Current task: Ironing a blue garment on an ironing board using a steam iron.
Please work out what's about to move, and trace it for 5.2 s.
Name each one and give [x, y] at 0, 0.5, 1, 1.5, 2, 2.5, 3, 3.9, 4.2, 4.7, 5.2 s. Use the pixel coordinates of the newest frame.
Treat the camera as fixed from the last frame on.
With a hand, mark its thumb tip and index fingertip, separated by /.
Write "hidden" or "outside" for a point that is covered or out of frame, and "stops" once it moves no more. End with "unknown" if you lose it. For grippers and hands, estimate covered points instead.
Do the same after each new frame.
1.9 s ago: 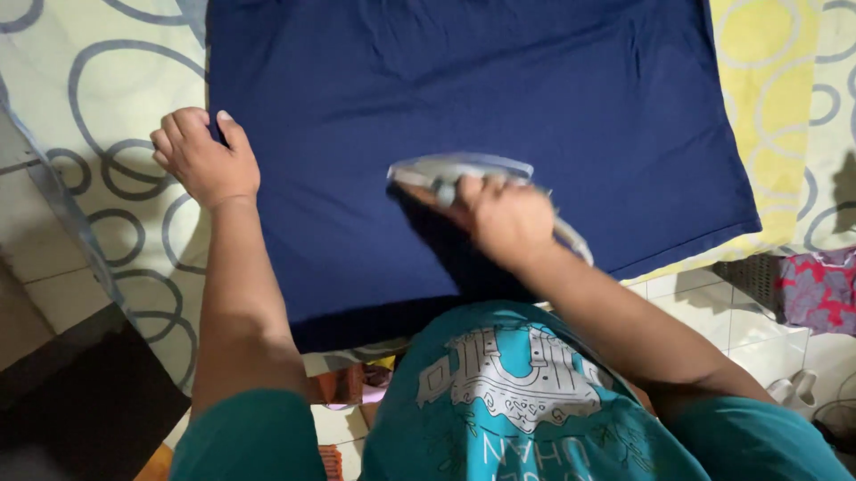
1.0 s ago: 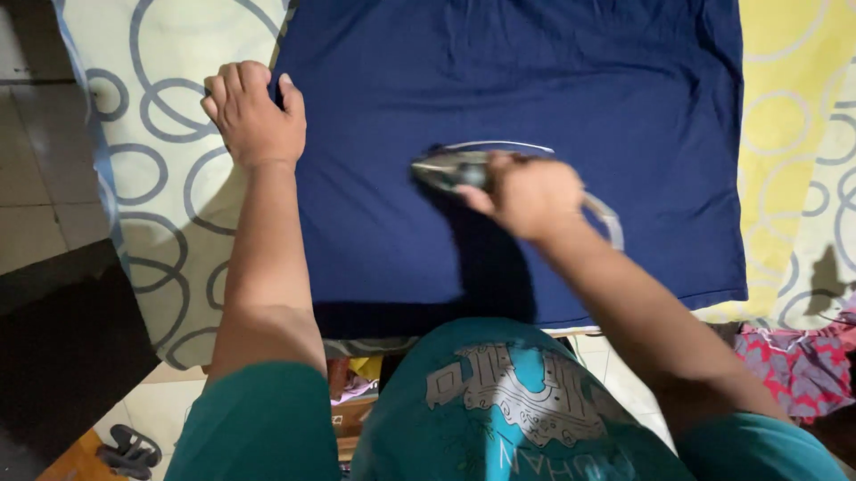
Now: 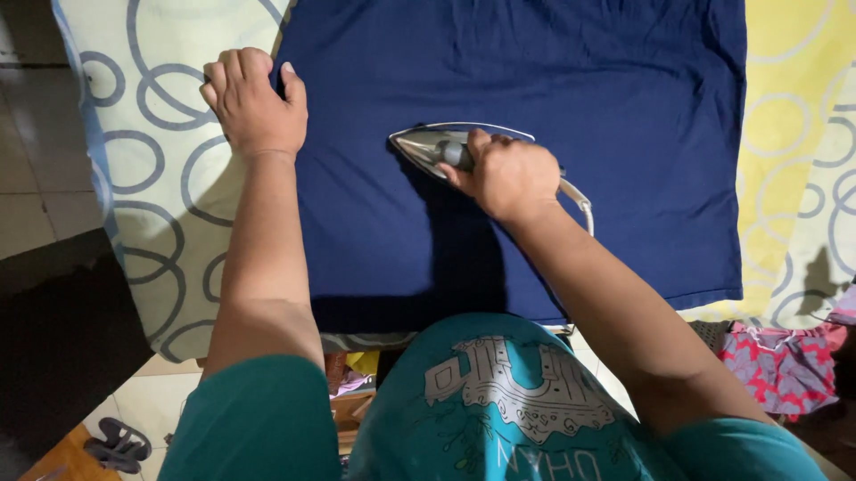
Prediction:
steam iron: [465, 156] [528, 153] [598, 184] [543, 202] [475, 226] [561, 204] [519, 269] [619, 276] [768, 255] [600, 236] [685, 152]
right hand: [442, 167]/[485, 154] [517, 155]/[564, 159] [596, 180]/[639, 193] [532, 215]/[569, 206] [450, 255]/[486, 233] [552, 221]/[595, 218] [508, 294]/[532, 264] [623, 284]/[651, 290] [779, 240]/[795, 262] [622, 242]/[636, 233] [691, 143]/[711, 163]

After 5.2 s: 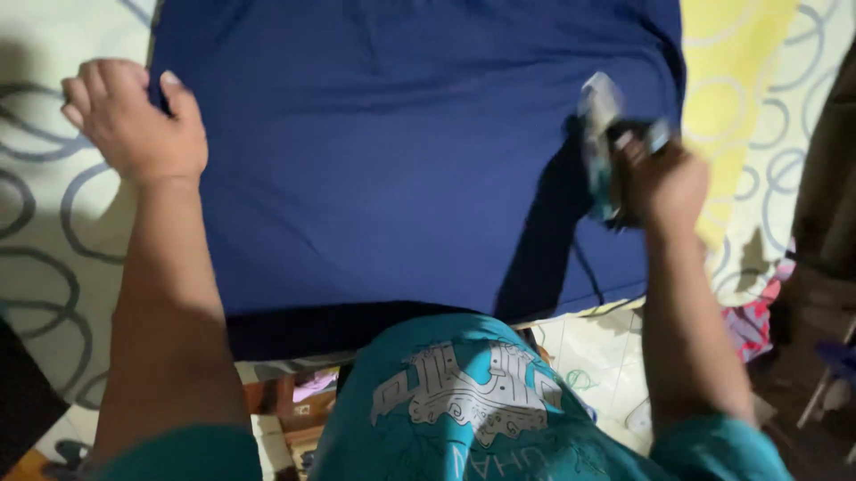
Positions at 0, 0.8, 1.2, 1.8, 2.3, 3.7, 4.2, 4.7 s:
steam iron: [615, 150] [659, 76] [445, 209] [437, 193] [420, 12] [429, 242] [486, 25] [507, 156]
left hand: [171, 85]/[145, 87] [178, 90]/[153, 90] [161, 92]/[134, 93] [159, 87]/[130, 93] stops
right hand: [619, 141]/[641, 159] [671, 41]/[705, 82] [451, 218]/[464, 209] [424, 209]/[464, 193] [389, 9]/[442, 13] [437, 247]/[435, 249] [487, 6]/[536, 9] [533, 160]/[537, 160]

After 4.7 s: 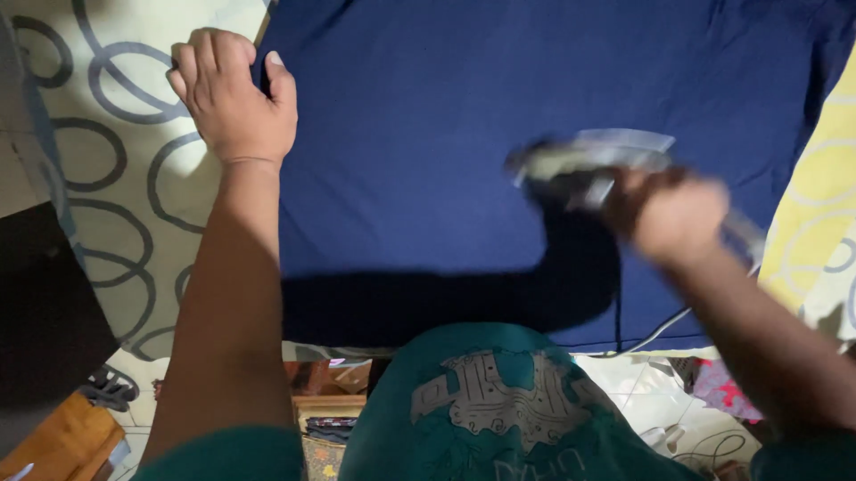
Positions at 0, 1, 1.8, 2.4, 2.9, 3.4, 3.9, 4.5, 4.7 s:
steam iron: [599, 171] [758, 44] [714, 50] [609, 159] [785, 25] [590, 176] [817, 34] outside outside
left hand: [273, 62]/[250, 65] [273, 34]/[256, 41] [264, 5]/[245, 7] [269, 19]/[249, 22] [261, 20]/[243, 20] [264, 14]/[246, 17] [259, 14]/[242, 17] [257, 12]/[238, 25] [255, 16]/[235, 29]
right hand: [628, 180]/[632, 181] [758, 31]/[806, 54] [709, 59]/[766, 55] [610, 176]/[639, 170] [789, 1]/[821, 41] [595, 200]/[610, 188] outside/[852, 46] [511, 9]/outside outside

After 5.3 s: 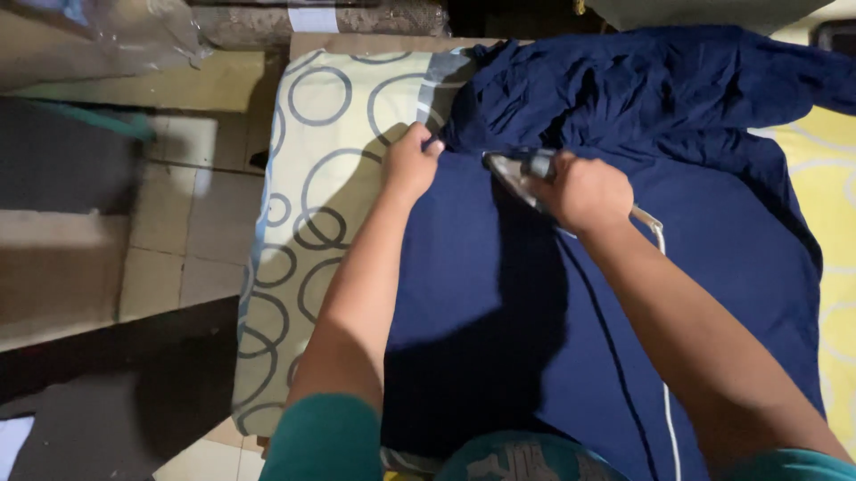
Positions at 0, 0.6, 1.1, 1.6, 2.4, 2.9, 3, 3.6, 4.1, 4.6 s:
steam iron: [538, 182] [488, 201] [438, 272] [452, 198] [508, 228] [511, 255] [552, 210] [572, 343] [649, 323] [760, 317]
left hand: [440, 145]/[433, 140] [431, 147]/[431, 131] [354, 319]/[335, 298] [328, 317]/[328, 299] [326, 322]/[327, 305] [313, 319]/[318, 296] [312, 319]/[317, 295] [447, 346]/[454, 319] [457, 351]/[464, 319] [451, 349]/[456, 314]
right hand: [526, 188]/[560, 181] [483, 206]/[513, 192] [430, 274]/[444, 281] [433, 209]/[466, 201] [500, 245]/[531, 237] [525, 271]/[540, 278] [561, 224]/[588, 223] [599, 367]/[610, 367] [693, 352]/[708, 368] [801, 337]/[826, 354]

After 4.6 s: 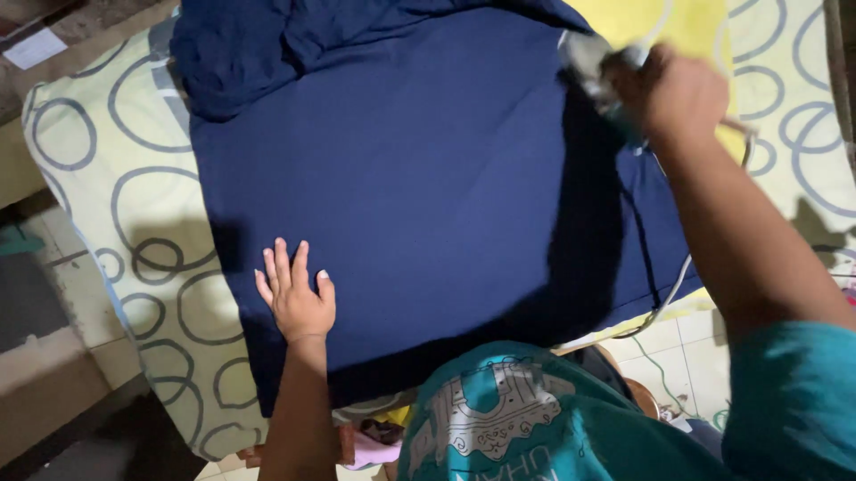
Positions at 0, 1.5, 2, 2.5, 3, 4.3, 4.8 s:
steam iron: [613, 83] [704, 46] stops
left hand: [321, 277]/[303, 244] [314, 270]/[292, 240] [286, 296]/[255, 297] [274, 385]/[267, 375] outside [342, 353]/[319, 342] [346, 347]/[318, 339]
right hand: [617, 80]/[652, 82] [632, 149]/[660, 126] [665, 207]/[679, 206] [723, 270]/[730, 281] [704, 394]/[719, 406] [617, 261]/[615, 247] [596, 248]/[589, 251]

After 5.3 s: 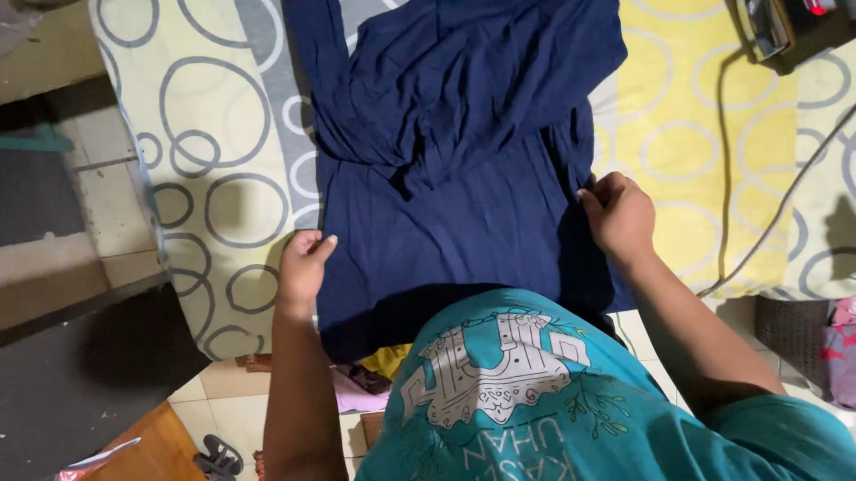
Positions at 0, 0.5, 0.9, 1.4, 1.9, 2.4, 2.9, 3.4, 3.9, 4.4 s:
navy blue long-sleeved garment: [461, 160] [461, 160] [461, 160] [478, 176] [481, 179] [489, 145] [482, 121] [471, 72] [458, 76] [454, 78]
left hand: [332, 235]/[326, 234] [320, 225]/[326, 227] [334, 232]/[330, 232] [301, 232]/[302, 238] [323, 224]/[317, 219] [310, 182]/[306, 176] [300, 18]/[291, 26] [313, 9]/outside outside outside
right hand: [579, 194]/[597, 194] [592, 197]/[596, 191] [588, 203]/[600, 196] [674, 167]/[680, 175] [643, 157]/[652, 158] [667, 124]/[673, 119] outside outside outside outside

